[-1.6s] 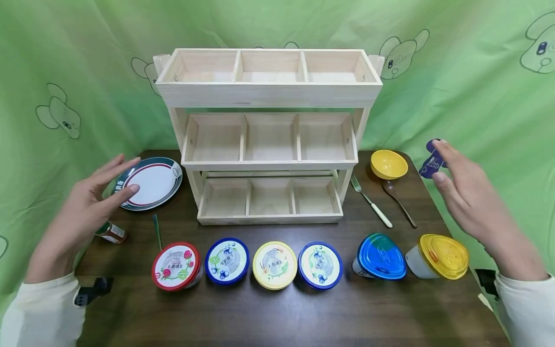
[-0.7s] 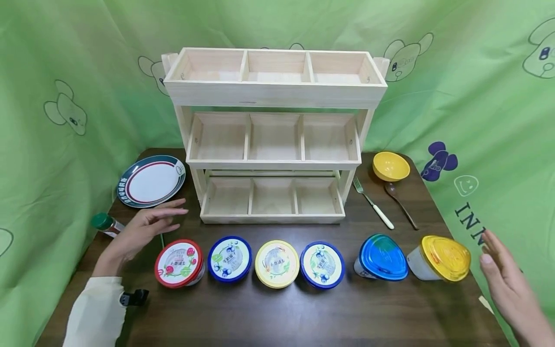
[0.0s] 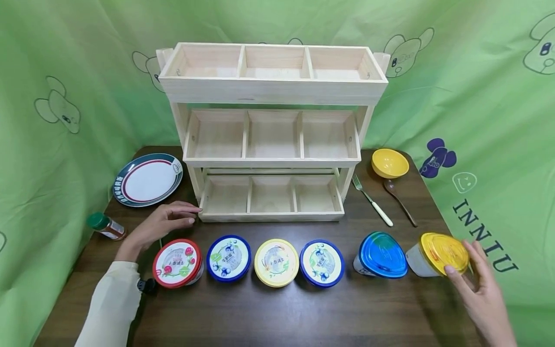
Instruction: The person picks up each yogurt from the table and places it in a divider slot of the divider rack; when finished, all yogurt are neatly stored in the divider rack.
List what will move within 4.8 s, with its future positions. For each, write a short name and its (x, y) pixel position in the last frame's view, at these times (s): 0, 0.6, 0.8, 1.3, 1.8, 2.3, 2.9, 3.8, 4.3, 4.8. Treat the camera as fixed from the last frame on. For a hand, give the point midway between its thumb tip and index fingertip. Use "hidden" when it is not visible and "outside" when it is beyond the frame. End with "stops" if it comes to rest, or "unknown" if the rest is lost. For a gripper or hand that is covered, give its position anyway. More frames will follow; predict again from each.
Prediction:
yogurt cup with yellow triangular lid: (440, 254) (437, 253) (436, 253) (443, 246) (450, 221) (446, 192) (420, 164) (367, 134) (342, 131) (333, 133)
right hand: (466, 256) (451, 257) (449, 255) (460, 251) (468, 226) (462, 195) (436, 168) (381, 138) (352, 136) (342, 136)

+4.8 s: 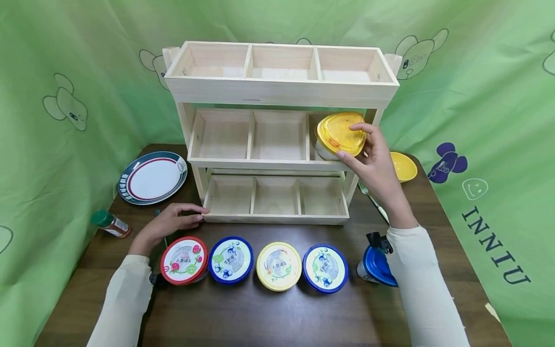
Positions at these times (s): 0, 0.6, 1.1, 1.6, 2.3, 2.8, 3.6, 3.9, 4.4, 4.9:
yogurt cup with blue triangular lid: (377, 266) (377, 266) (377, 266) (377, 266) (377, 266) (377, 266) (377, 266) (387, 262) (394, 253) (418, 238)
right hand: (349, 139) (349, 138) (369, 140) (413, 158) (444, 213) (433, 244) (403, 266) (397, 269) (406, 261) (431, 245)

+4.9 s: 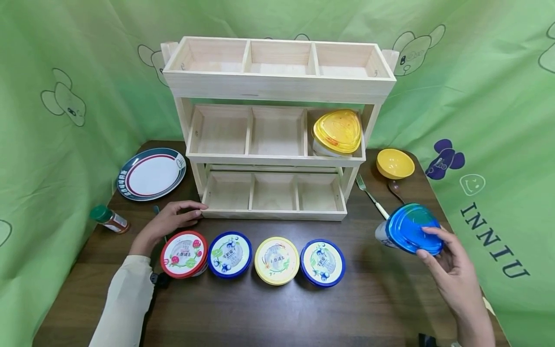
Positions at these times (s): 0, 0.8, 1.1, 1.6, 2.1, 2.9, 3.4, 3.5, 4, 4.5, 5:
yogurt cup with blue triangular lid: (412, 229) (419, 198) (417, 183) (408, 162) (391, 145) (339, 129) (306, 131) (301, 132) (283, 132) (279, 129) (274, 132)
right hand: (427, 240) (437, 209) (434, 194) (426, 174) (408, 159) (356, 143) (318, 145) (314, 146) (295, 144) (287, 140) (283, 134)

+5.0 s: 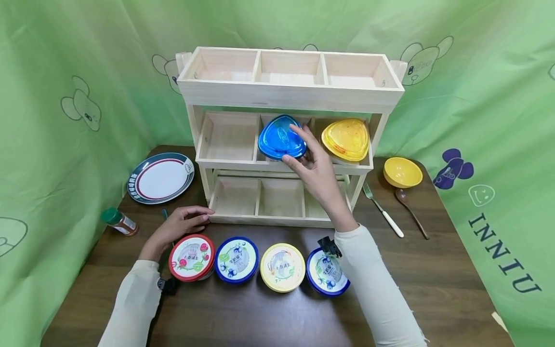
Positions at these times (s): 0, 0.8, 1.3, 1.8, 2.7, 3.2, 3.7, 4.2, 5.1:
round blueberry yogurt cup with blue rim: (328, 272) (328, 272) (328, 272) (328, 272) (328, 272) (328, 272) (329, 271) (329, 270) (358, 246)
right hand: (291, 140) (343, 149) (405, 175) (410, 213) (361, 264) (345, 277) (337, 283) (337, 282) (367, 259)

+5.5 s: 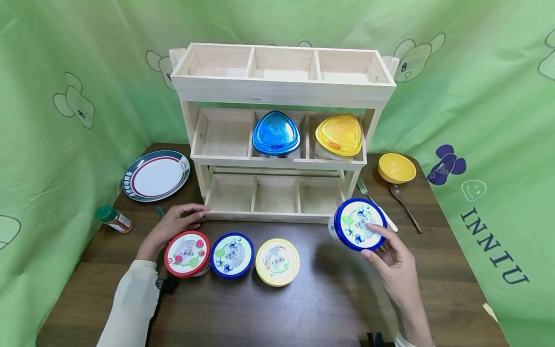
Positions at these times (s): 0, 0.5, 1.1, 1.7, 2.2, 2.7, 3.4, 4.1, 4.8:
round blueberry yogurt cup with blue rim: (360, 225) (360, 210) (357, 179) (329, 152) (296, 140) (264, 132) (222, 128) (212, 131) (216, 132)
right hand: (370, 238) (372, 224) (368, 195) (338, 167) (307, 156) (276, 147) (234, 143) (218, 143) (218, 141)

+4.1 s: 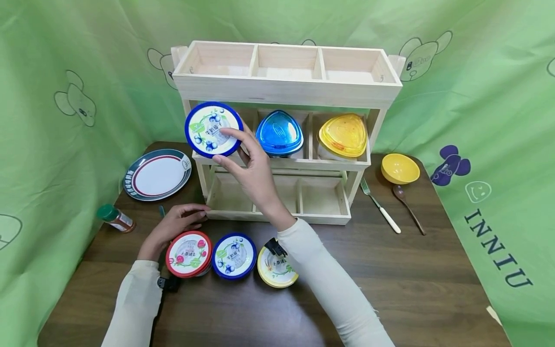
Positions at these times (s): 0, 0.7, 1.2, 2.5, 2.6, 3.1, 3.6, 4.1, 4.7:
right hand: (220, 142) (220, 141) (224, 144) (316, 186) (325, 189) (340, 222) (325, 253) (313, 266) (293, 276)

